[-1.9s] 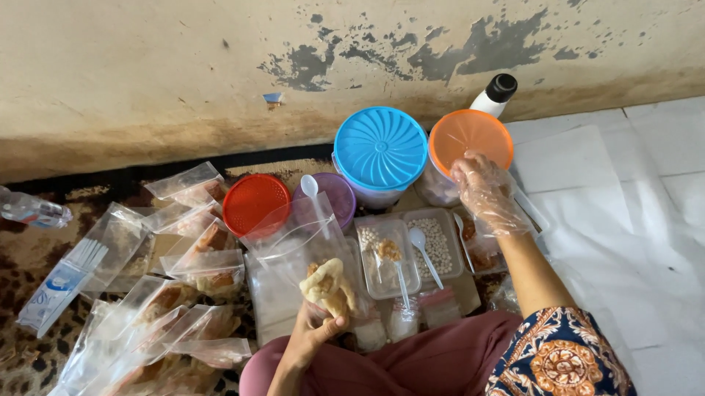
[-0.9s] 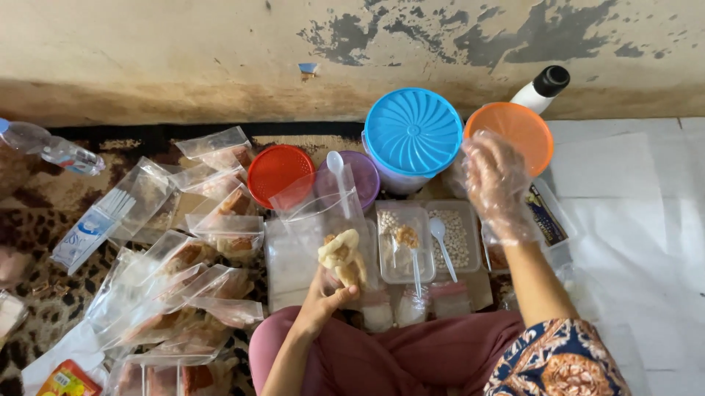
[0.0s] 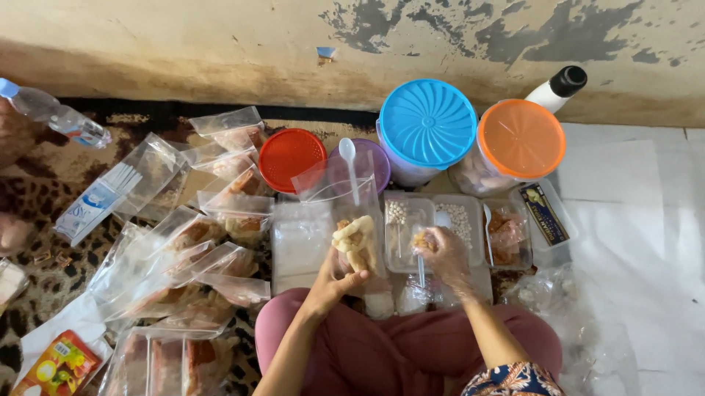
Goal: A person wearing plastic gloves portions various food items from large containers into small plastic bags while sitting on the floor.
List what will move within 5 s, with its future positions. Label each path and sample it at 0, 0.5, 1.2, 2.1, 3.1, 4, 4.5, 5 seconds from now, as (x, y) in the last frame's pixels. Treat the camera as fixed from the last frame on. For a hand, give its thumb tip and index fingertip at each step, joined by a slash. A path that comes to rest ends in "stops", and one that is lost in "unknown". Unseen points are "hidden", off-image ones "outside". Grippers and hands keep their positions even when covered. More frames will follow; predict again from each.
clear zip bag of pale crackers: (351, 231) (394, 305) (415, 355) (414, 353) (417, 368) (418, 345) (411, 313) (411, 310)
small packet of golden fried bits: (422, 241) (505, 257) (442, 321) (411, 356) (415, 371) (420, 326) (412, 289) (411, 287)
left hand: (377, 276)/(355, 230) (387, 359)/(396, 302) outside/(411, 357) outside/(411, 359) outside/(409, 372) (404, 380)/(412, 342) (402, 341)/(413, 308) (401, 337)/(412, 306)
right hand: (411, 253)/(421, 233) (484, 274)/(506, 249) (451, 332)/(458, 315) (419, 362)/(417, 331) (412, 390)/(409, 351) (458, 220)/(451, 213) (408, 216)/(406, 199) (397, 232)/(403, 223)

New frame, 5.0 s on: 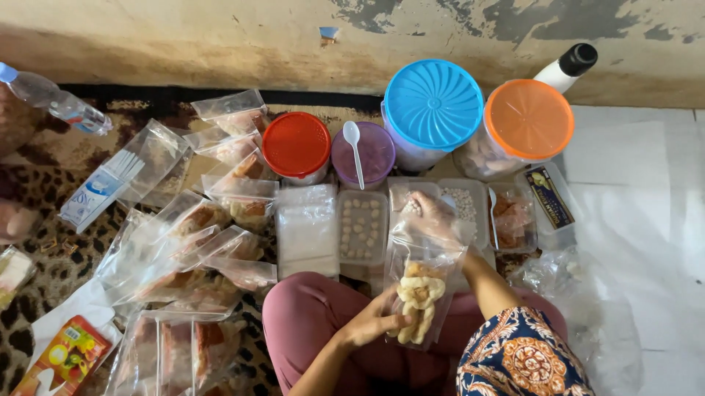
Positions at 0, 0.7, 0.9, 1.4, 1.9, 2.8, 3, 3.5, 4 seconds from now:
clear zip bag of pale crackers: (420, 291) (420, 312) (417, 314) (428, 323) (424, 320) (422, 316) (422, 317) (424, 318) (420, 313)
small packet of golden fried bits: (420, 270) (424, 290) (422, 287) (429, 307) (420, 306) (423, 304) (424, 302) hidden hidden
small packet of white balls: (409, 205) (439, 232) (455, 233) (447, 261) (427, 304) (425, 299) (428, 302) (427, 316) (414, 301)
left hand: (411, 318)/(420, 288) (414, 341)/(421, 298) (412, 343)/(419, 297) (412, 346)/(419, 310) (410, 347)/(418, 306) (408, 336)/(419, 305) (409, 338)/(419, 304) (410, 338)/(420, 307) (407, 330)/(417, 306)
right hand: (404, 216)/(410, 207) (451, 231)/(456, 221) (464, 237)/(472, 224) (459, 258)/(459, 247) (425, 282)/(423, 274) (425, 301)/(417, 272) (425, 301)/(421, 271) (417, 312)/(425, 302) (429, 298)/(421, 270)

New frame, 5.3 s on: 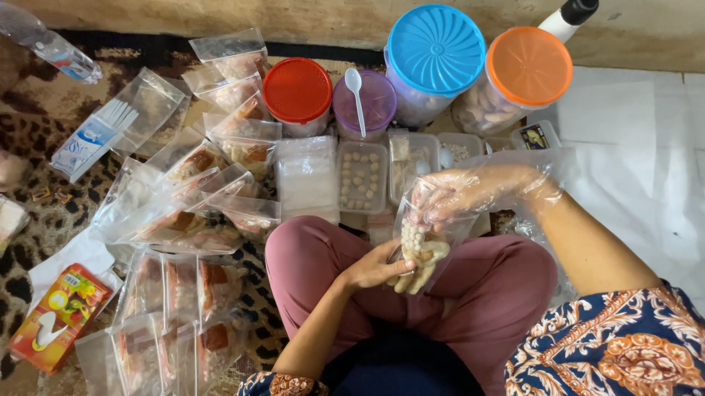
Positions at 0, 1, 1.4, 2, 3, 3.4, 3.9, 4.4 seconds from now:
clear zip bag of pale crackers: (424, 244) (414, 251) (374, 218) (378, 204) (380, 213) (381, 217) (384, 217) (396, 232)
small packet of white balls: (412, 234) (401, 238) (352, 210) (356, 200) (360, 204) (363, 207) (368, 208) (383, 215)
small sachet of beige powder: (401, 146) (401, 146) (401, 146) (407, 144) (444, 181) (451, 208) (456, 210) (487, 175)
left hand: (415, 263)/(423, 245) (411, 263)/(417, 234) (373, 225)/(374, 216) (375, 208)/(387, 209) (382, 213)/(379, 195) (382, 220)/(373, 199) (388, 220)/(378, 197) (395, 229)/(401, 215)
right hand: (424, 222)/(410, 211) (412, 218)/(402, 212) (487, 89)/(483, 83) (396, 149)/(412, 146) (447, 178)/(446, 165) (460, 208)/(448, 197) (477, 204)/(457, 197) (501, 178)/(510, 175)

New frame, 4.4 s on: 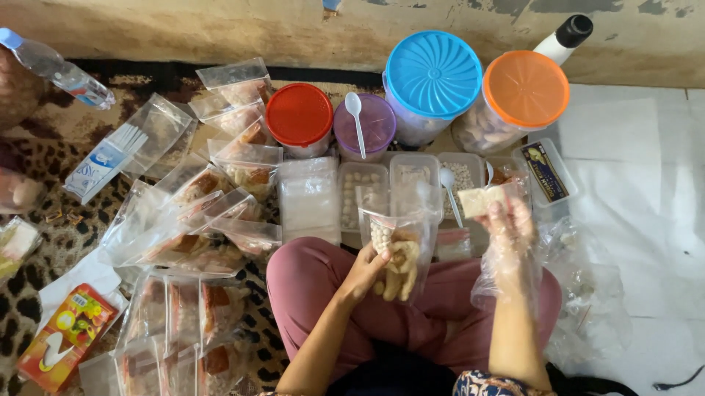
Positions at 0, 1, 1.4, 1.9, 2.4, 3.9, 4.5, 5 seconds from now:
small packet of white balls: (380, 236) (393, 242) (394, 242) (389, 245) (387, 246) (378, 247) stops
small sachet of beige powder: (476, 201) (429, 216) (417, 228) (407, 243) (405, 249) stops
left hand: (391, 251)/(398, 236) (405, 258)/(407, 246) (405, 258)/(406, 241) (379, 238)/(399, 225) (376, 236)/(398, 221) (402, 264)/(396, 242) stops
right hand: (494, 203)/(504, 198) (423, 206)/(407, 203) (416, 226)/(395, 201) (398, 231)/(386, 212) (399, 239)/(404, 232) (373, 207)/(385, 214) (394, 243)/(409, 230) (390, 241)/(407, 227)

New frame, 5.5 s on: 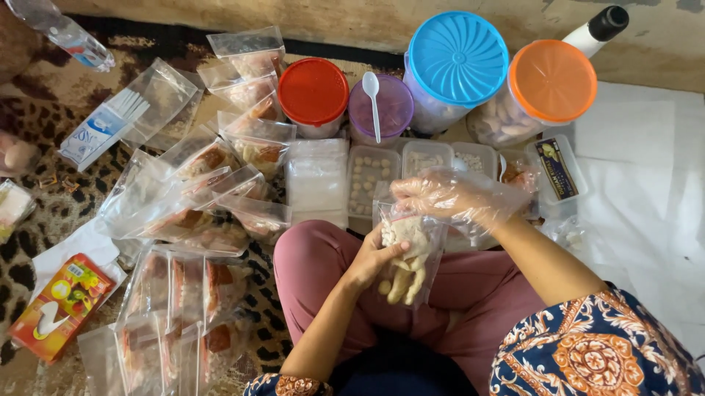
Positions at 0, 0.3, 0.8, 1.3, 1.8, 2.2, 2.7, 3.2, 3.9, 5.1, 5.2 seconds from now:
clear zip bag of pale crackers: (408, 255) (410, 257) (405, 257) (403, 250) (406, 238) (409, 238) (411, 241) (408, 249) (406, 251) (416, 260) (416, 261)
small packet of white balls: (389, 234) (393, 240) (388, 231) (385, 225) (389, 214) (391, 214) (393, 215) (392, 221) (389, 225) (399, 234) (399, 235)
small sachet of beige powder: (411, 235) (415, 241) (411, 233) (411, 231) (413, 221) (415, 222) (416, 224) (414, 228) (412, 232) (423, 240) (423, 240)
small sachet of red chili powder: hidden hidden hidden hidden (525, 180) (542, 193) (551, 187) (532, 208) (514, 200) (528, 212) (528, 211)
left hand: (415, 249)/(408, 230) (419, 256)/(413, 240) (413, 236)/(409, 233) (404, 229)/(404, 230) (404, 217)/(406, 219) (408, 217)/(411, 216) (410, 220)/(411, 219) (412, 223)/(409, 223) (411, 226)/(407, 225) (423, 239)/(415, 234) (425, 243)/(416, 237)
right hand: (405, 204)/(393, 192) (406, 221)/(398, 211) (411, 199)/(409, 177) (586, 173)/(577, 179) (527, 195)/(523, 164) (559, 182)/(553, 190) (550, 194)/(556, 185) (530, 204)/(537, 207) (533, 203)/(523, 205) (528, 207)/(534, 204) (531, 200)/(536, 197)

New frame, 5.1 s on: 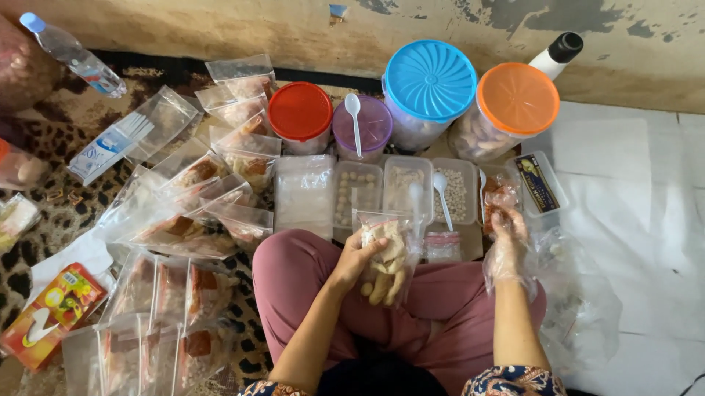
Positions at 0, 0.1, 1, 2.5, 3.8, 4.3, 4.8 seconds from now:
small packet of white balls: (369, 234) (369, 236) (372, 246) (379, 252) stops
small sachet of beige powder: (391, 240) (391, 240) (395, 255) hidden hidden hidden hidden
small sachet of red chili powder: (496, 217) (493, 214) (405, 194) (400, 255) (402, 253) (399, 255) (397, 257)
left hand: (391, 239)/(385, 236) (392, 242)/(385, 238) (395, 262)/(389, 248) (373, 229)/(394, 234) (375, 227)/(395, 222) (369, 226)/(391, 220) (372, 229)/(394, 227)
right hand: (494, 212)/(501, 209) (495, 204)/(500, 202) (407, 191)/(409, 181) (390, 246)/(395, 242) (413, 219)/(420, 223) (397, 220)/(404, 221) (395, 237)/(400, 232)

